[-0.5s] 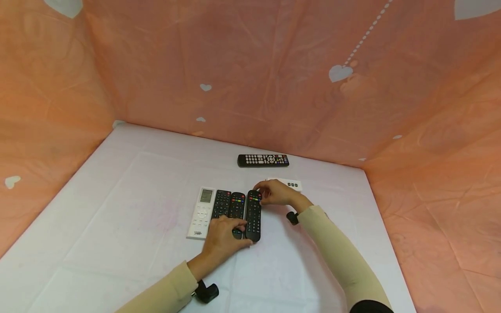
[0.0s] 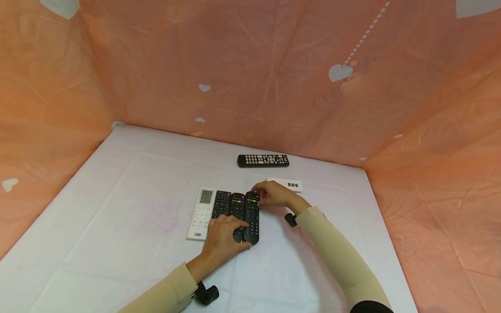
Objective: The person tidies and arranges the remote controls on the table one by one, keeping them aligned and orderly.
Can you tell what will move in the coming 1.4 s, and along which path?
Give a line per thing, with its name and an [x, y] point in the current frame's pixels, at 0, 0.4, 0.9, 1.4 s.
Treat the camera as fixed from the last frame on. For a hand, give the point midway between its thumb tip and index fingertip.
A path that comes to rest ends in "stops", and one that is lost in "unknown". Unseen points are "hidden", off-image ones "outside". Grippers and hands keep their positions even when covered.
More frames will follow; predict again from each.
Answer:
left hand: [248, 236] [251, 239] [242, 202] [235, 171]
right hand: [252, 199] [251, 199] [257, 186] [278, 171]

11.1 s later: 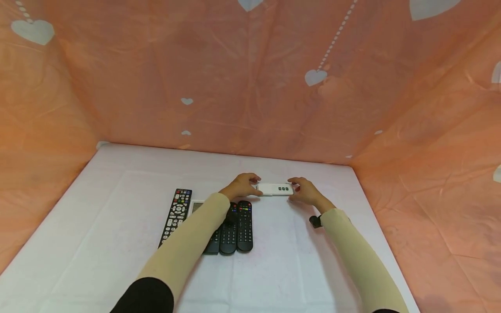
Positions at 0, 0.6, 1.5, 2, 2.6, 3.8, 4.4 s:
small white remote with three buttons: [275, 190] [275, 189] [274, 190] [273, 193] [271, 196] [265, 215] [260, 222]
left hand: [259, 188] [260, 189] [257, 191] [257, 195] [257, 202] [257, 226] [254, 236]
right hand: [286, 190] [285, 191] [285, 191] [285, 191] [282, 191] [266, 201] [258, 207]

